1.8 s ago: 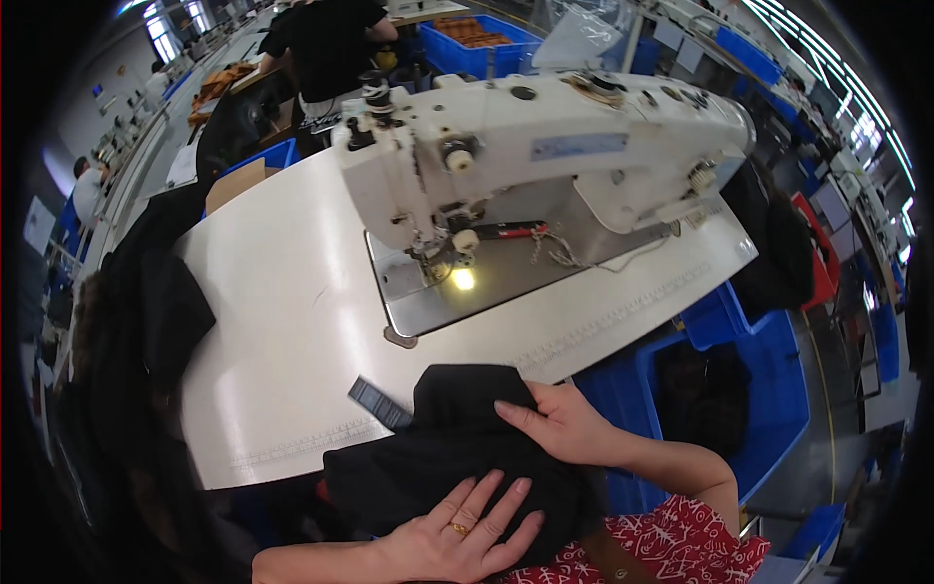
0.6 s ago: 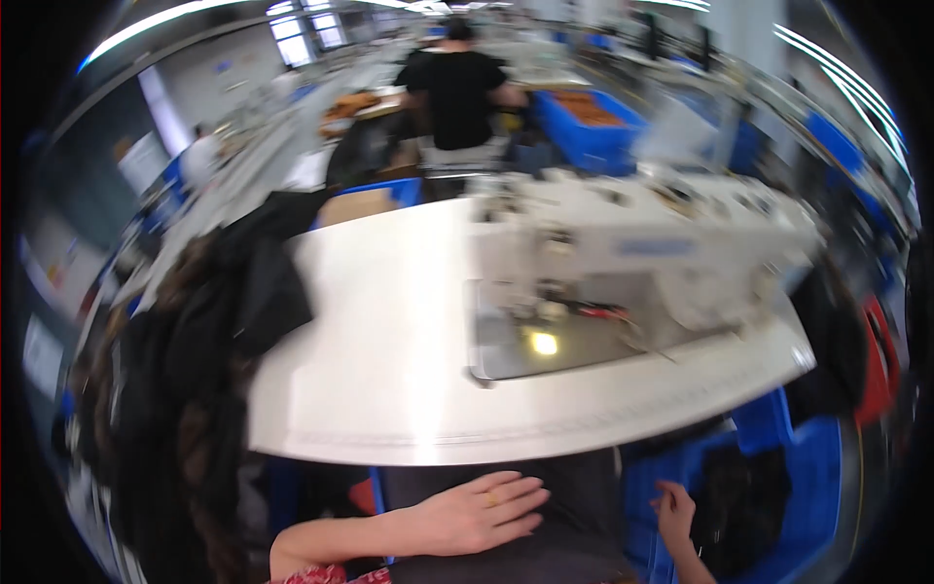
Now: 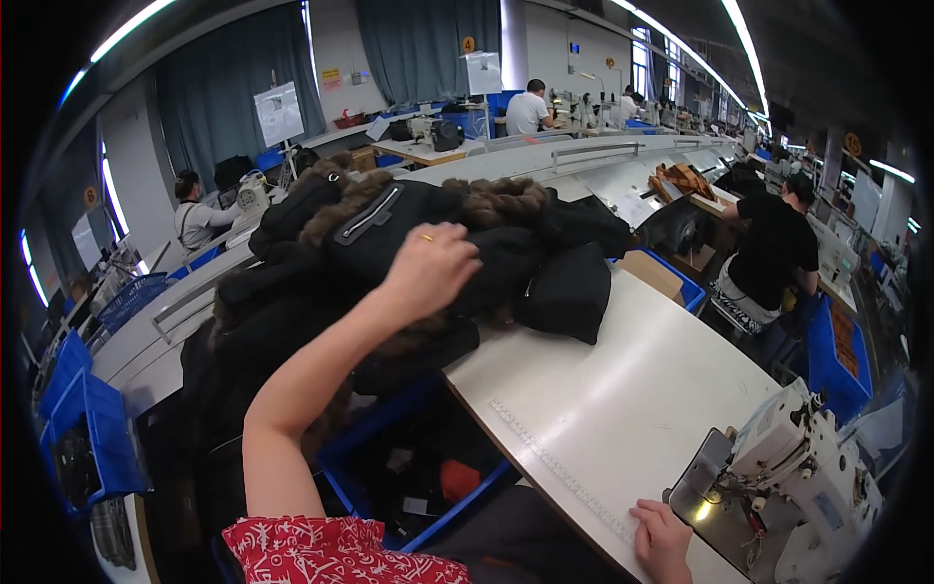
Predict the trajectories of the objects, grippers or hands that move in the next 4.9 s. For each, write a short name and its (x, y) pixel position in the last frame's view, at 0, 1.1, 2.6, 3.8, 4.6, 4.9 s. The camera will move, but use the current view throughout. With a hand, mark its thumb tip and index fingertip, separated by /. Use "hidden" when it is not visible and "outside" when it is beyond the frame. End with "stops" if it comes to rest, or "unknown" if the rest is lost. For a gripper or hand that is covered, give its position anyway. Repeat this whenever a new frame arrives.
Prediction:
black bag with brown fur handles: (489, 263) (595, 318) (620, 400) (620, 400) (620, 400) (630, 422)
left hand: (473, 268)/(472, 251) (531, 288)/(547, 273) (478, 390)/(481, 389) (522, 425)/(530, 422) (545, 438)/(546, 436) (500, 394)/(509, 401)
right hand: (649, 519)/(638, 514) (622, 516)/(624, 499) outside outside (452, 535)/(437, 517) (653, 448)/(672, 421)

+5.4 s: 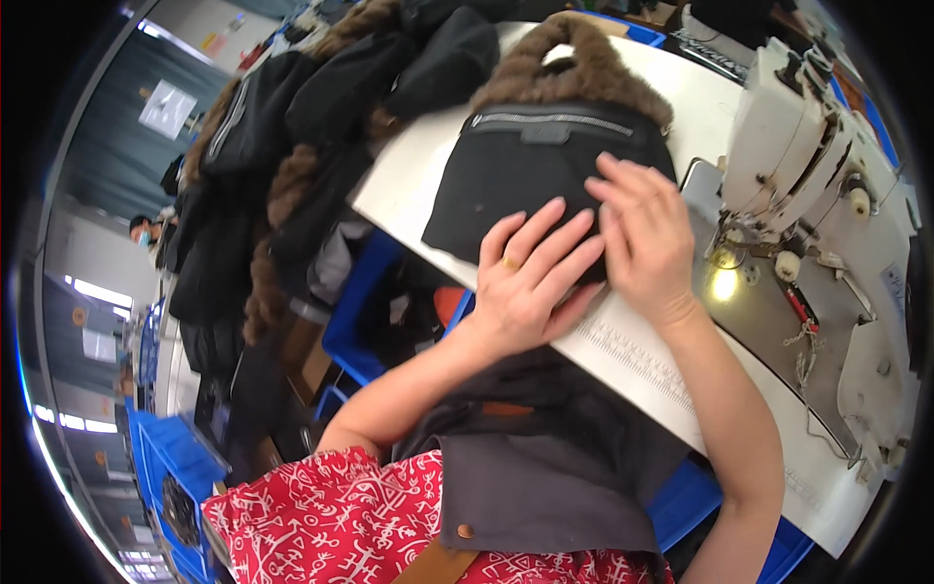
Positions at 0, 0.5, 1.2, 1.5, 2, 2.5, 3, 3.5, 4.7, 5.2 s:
black bag with brown fur handles: (547, 164) (541, 171) (555, 160) (555, 160) (555, 160) (555, 160) (562, 195) (536, 201) (590, 253) (583, 273)
left hand: (591, 283)/(600, 243) (501, 301)/(462, 265) (475, 228)/(502, 230) (491, 230)/(523, 230) (469, 315)/(480, 321) (397, 337)/(437, 310) (239, 401)/(247, 415) (445, 177)/(461, 163) (507, 268)/(479, 202) (499, 299)/(472, 236)
right hand: (614, 210)/(605, 185) (635, 219)/(637, 193) (646, 246)/(641, 238) (657, 248)/(655, 238) (649, 345)/(643, 322) (575, 228)/(558, 182) (566, 278)/(553, 224) (504, 192)/(514, 168) (569, 222)/(571, 167) (540, 249)/(533, 181)

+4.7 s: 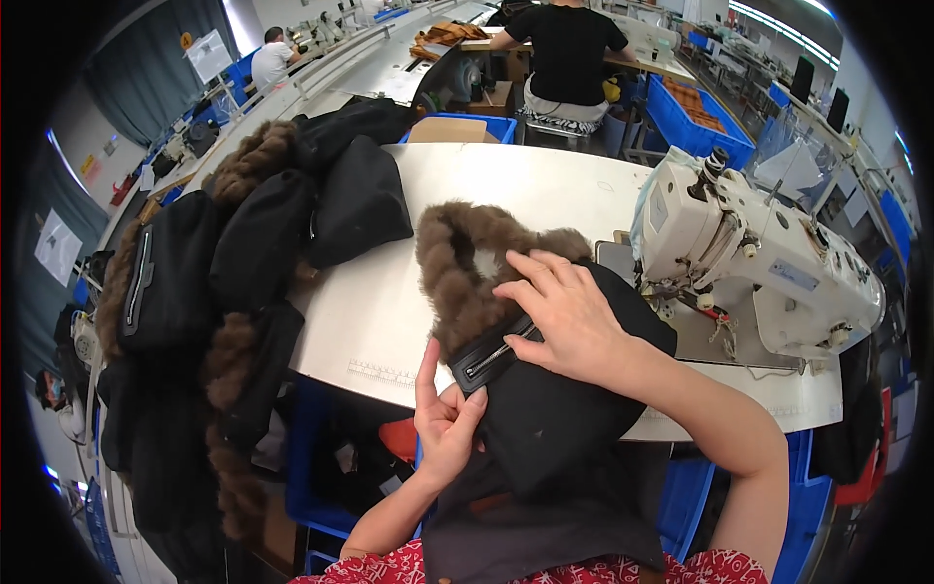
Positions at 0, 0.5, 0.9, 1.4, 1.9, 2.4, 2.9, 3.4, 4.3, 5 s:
black bag with brown fur handles: (543, 358) (543, 375) (533, 383) (528, 397) (535, 399) (541, 405) (552, 375) (548, 391) (503, 405) (493, 400)
left hand: (483, 396)/(427, 345) (481, 424)/(431, 378) (478, 444)/(439, 409) (438, 474)/(429, 459) (516, 425)/(516, 411) (457, 408)/(456, 382) (486, 416)/(484, 386) (524, 466)/(546, 438) (503, 404)/(511, 345) (472, 409)/(487, 391)
right hand: (520, 340)/(511, 294) (506, 371)/(486, 317) (539, 352)/(502, 305) (554, 356)/(546, 315) (558, 353)/(541, 306) (544, 405)/(541, 384) (478, 444)/(516, 417) (456, 522)/(501, 502) (594, 375)/(597, 340) (598, 358)/(597, 346)

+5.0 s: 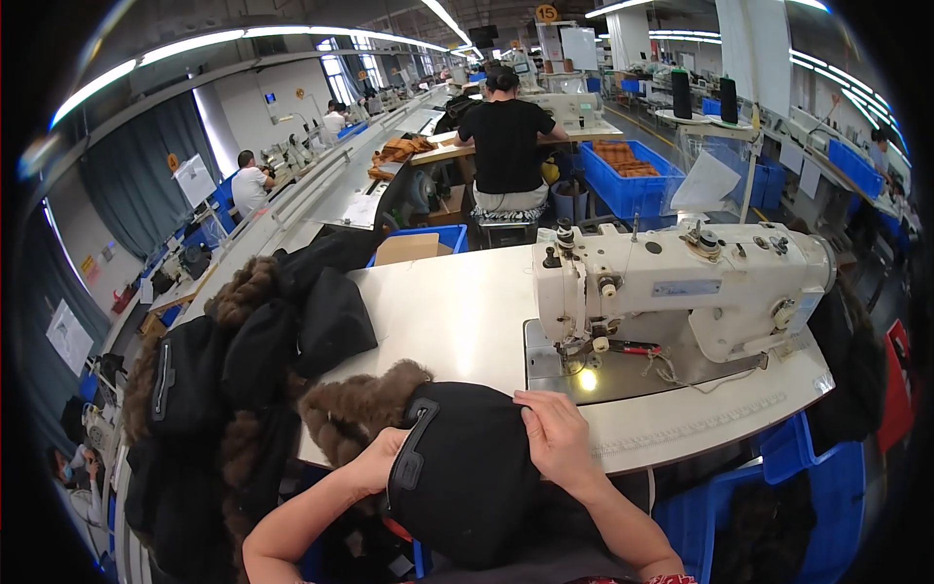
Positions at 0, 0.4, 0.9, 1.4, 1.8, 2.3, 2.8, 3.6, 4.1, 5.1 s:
black bag with brown fur handles: (450, 460) (476, 460) (473, 469) (458, 470) (460, 473) (458, 487) (455, 506) (461, 536) (465, 547) (439, 545)
left hand: (434, 469)/(445, 455) (453, 488)/(469, 484) (469, 478)/(481, 459) (478, 466)/(484, 420) (487, 462)/(493, 418) (501, 472)/(506, 447) (502, 504)/(502, 480) (486, 538)/(486, 520) (483, 542)/(485, 529) (476, 563)/(479, 521)
right hand: (527, 411)/(524, 402) (560, 402)/(553, 395) (594, 407)/(559, 399) (530, 442)/(532, 409) (495, 461)/(503, 433) (503, 448)/(504, 443) (497, 439)/(495, 452) (460, 567)/(446, 551) (489, 546)/(489, 516) (419, 556)/(382, 533)

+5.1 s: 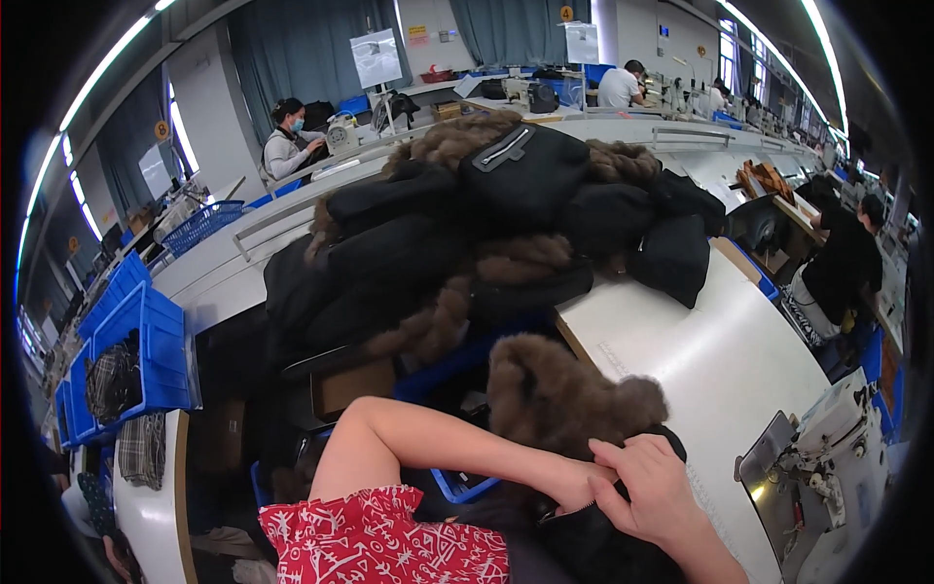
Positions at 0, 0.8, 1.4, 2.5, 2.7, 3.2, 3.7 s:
black bag with brown fur handles: (598, 489) (640, 506) (660, 491) (691, 479) (687, 484) (694, 476) (704, 461)
left hand: (585, 526)/(621, 500) (660, 512)/(663, 500) (685, 503)/(681, 502) (676, 492)/(703, 466) (681, 497)/(711, 473) (659, 514)/(738, 449) (649, 466)/(700, 464)
right hand: (593, 485)/(599, 442) (641, 546)/(662, 519) (664, 513)/(688, 496) (695, 503)/(715, 459) (694, 511)/(706, 492) (704, 487)/(708, 482) (725, 478)/(731, 468)

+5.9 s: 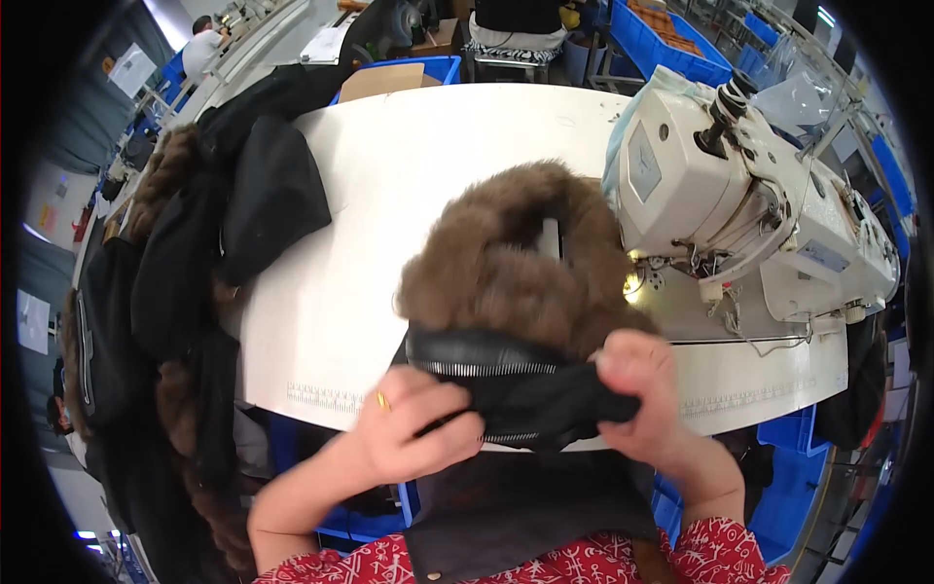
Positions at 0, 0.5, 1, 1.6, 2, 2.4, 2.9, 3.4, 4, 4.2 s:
black bag with brown fur handles: (511, 358) (508, 347) (506, 349) (494, 339) (495, 340) (488, 345) (476, 347) (466, 356) (457, 359) (452, 353)
left hand: (470, 441)/(483, 425) (491, 414)/(497, 393) (488, 416)/(510, 411) (497, 411)/(516, 391) (507, 420)/(511, 409) (494, 419)/(512, 408) (479, 420)/(480, 405) (425, 394)/(422, 390) (459, 425)/(435, 412) (479, 423)/(463, 408)
right hand: (610, 365)/(620, 393) (567, 429)/(579, 432) (554, 422)/(581, 411) (550, 401)/(581, 390) (543, 406)/(565, 377) (533, 408)/(554, 387) (517, 409)/(540, 412) (500, 404)/(506, 391) (498, 431)/(501, 420) (484, 363)/(487, 325)

